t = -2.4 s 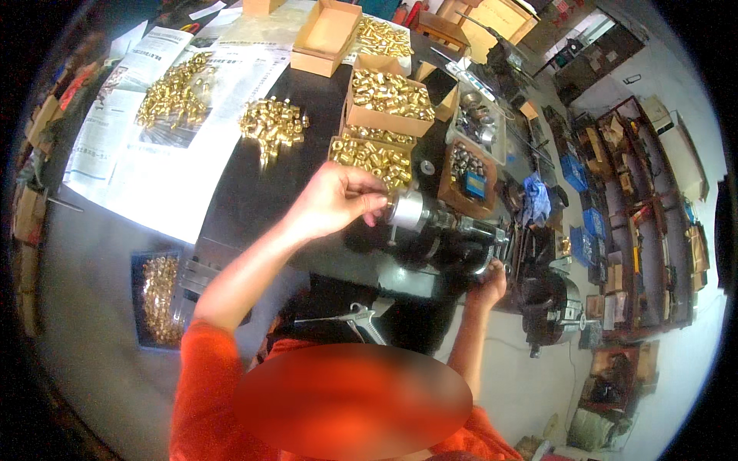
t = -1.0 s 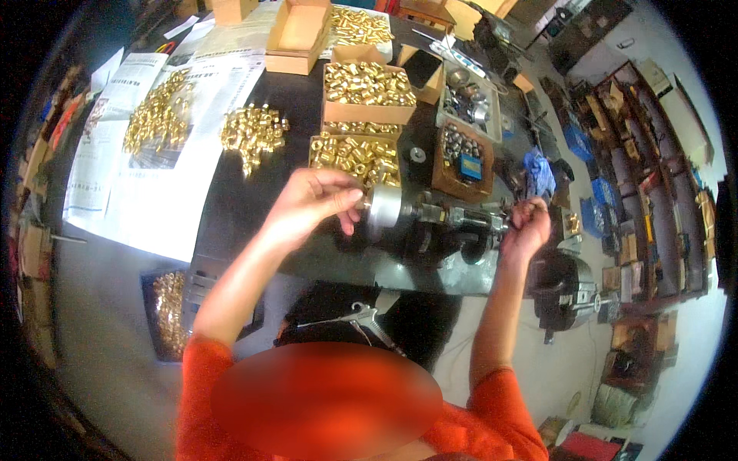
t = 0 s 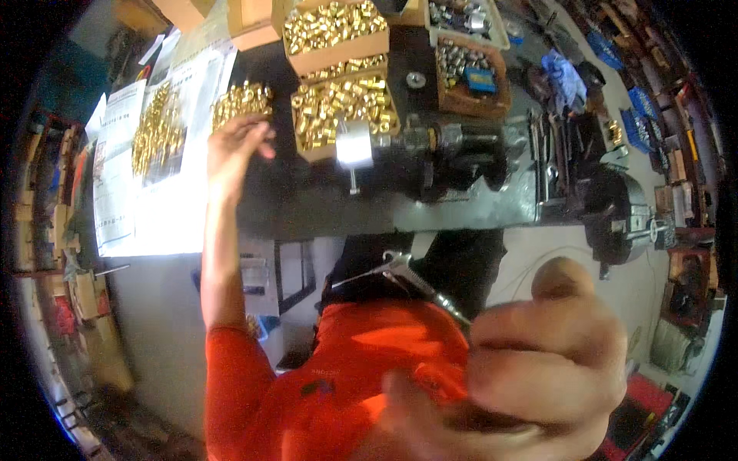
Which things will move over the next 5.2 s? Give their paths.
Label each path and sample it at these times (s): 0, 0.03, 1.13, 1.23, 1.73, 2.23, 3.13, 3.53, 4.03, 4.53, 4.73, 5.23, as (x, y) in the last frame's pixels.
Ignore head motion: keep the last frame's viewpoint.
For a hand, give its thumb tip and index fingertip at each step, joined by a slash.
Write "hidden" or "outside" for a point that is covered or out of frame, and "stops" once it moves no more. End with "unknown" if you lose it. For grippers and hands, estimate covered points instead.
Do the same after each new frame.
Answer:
small brass fitting: hidden hidden hidden hidden (349, 143) (356, 139) (325, 152) (351, 146) (350, 143) (335, 119) (304, 111) hidden
metal crank handle: (514, 141) (514, 141) (514, 141) (514, 141) (480, 177) (453, 178) (517, 157) (514, 164) (520, 133) (528, 135) (526, 129) (524, 168)
left hand: (263, 127)/(264, 116) (257, 135)/(258, 126) (245, 160)/(240, 161) (247, 165)/(241, 165) (336, 144)/(344, 138) (349, 144)/(354, 138) (328, 155)/(328, 136) (350, 150)/(353, 142) (343, 138)/(350, 139) (332, 116)/(336, 117) (300, 108)/(301, 104) (266, 152)/(264, 152)
right hand: (415, 415)/(408, 403) (399, 421)/(396, 406) (538, 217)/(529, 194) (546, 182)/(543, 160) (546, 164)/(534, 152) (567, 178)/(554, 173) (522, 139)/(514, 140) (555, 172)/(546, 175) (575, 113)/(566, 109) (538, 117)/(529, 115) (567, 111)/(558, 108) (552, 189)/(551, 174)

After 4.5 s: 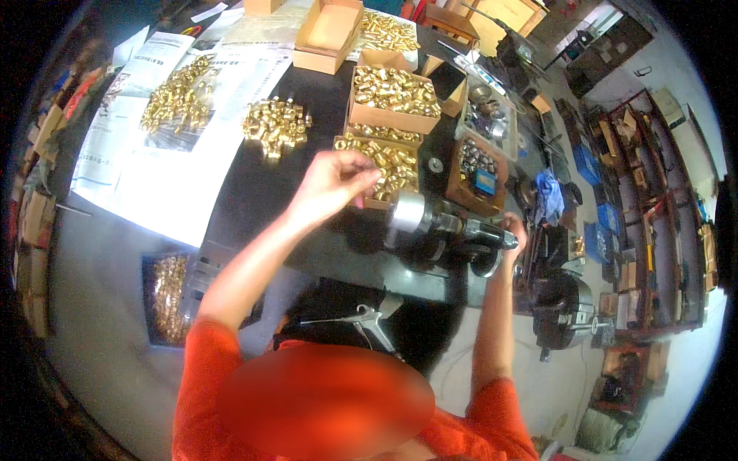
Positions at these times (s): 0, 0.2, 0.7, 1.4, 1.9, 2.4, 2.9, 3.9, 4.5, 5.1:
small brass fitting: (375, 179) (344, 158) hidden hidden hidden hidden hidden hidden hidden hidden
metal crank handle: (511, 235) (517, 233) (505, 260) stops
left hand: (375, 176)/(374, 177) (343, 155)/(343, 151) (281, 177)/(278, 176) (280, 171)/(277, 169) (273, 172)/(269, 170) (269, 176)/(264, 173) (275, 180)/(272, 178) (267, 157)/(263, 155) (271, 157)/(265, 154) (277, 167)/(268, 158)
right hand: (517, 220)/(509, 217) (544, 221)/(537, 217) (513, 280)/(514, 268) (506, 275)/(507, 256) (502, 278)/(502, 259) (506, 286)/(498, 264) (503, 283)/(503, 264) (447, 125)/(449, 92) (459, 113)/(466, 86) (503, 274)/(501, 257)

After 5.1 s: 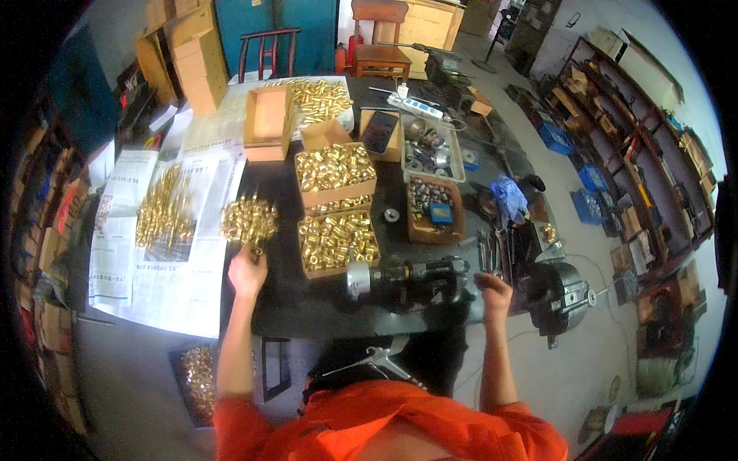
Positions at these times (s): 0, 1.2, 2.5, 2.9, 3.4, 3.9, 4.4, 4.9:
small brass fitting: hidden (352, 276) (354, 274) (348, 278) (341, 239) hidden hidden hidden
metal crank handle: (472, 280) (471, 277) (476, 266) (470, 268) (470, 247) (471, 274) stops
left hand: (263, 255)/(254, 249) (347, 278)/(350, 272) (353, 279)/(353, 274) (344, 273)/(347, 274) (339, 239)/(339, 238) (253, 249)/(243, 248) (258, 256)/(249, 253) (278, 270)/(275, 268)
right hand: (485, 287)/(480, 272) (496, 278)/(487, 278) (481, 248)/(472, 245) (519, 254)/(509, 256) (487, 225)/(480, 222) (491, 275)/(483, 274) (486, 270)/(478, 263) (484, 270)/(477, 266)

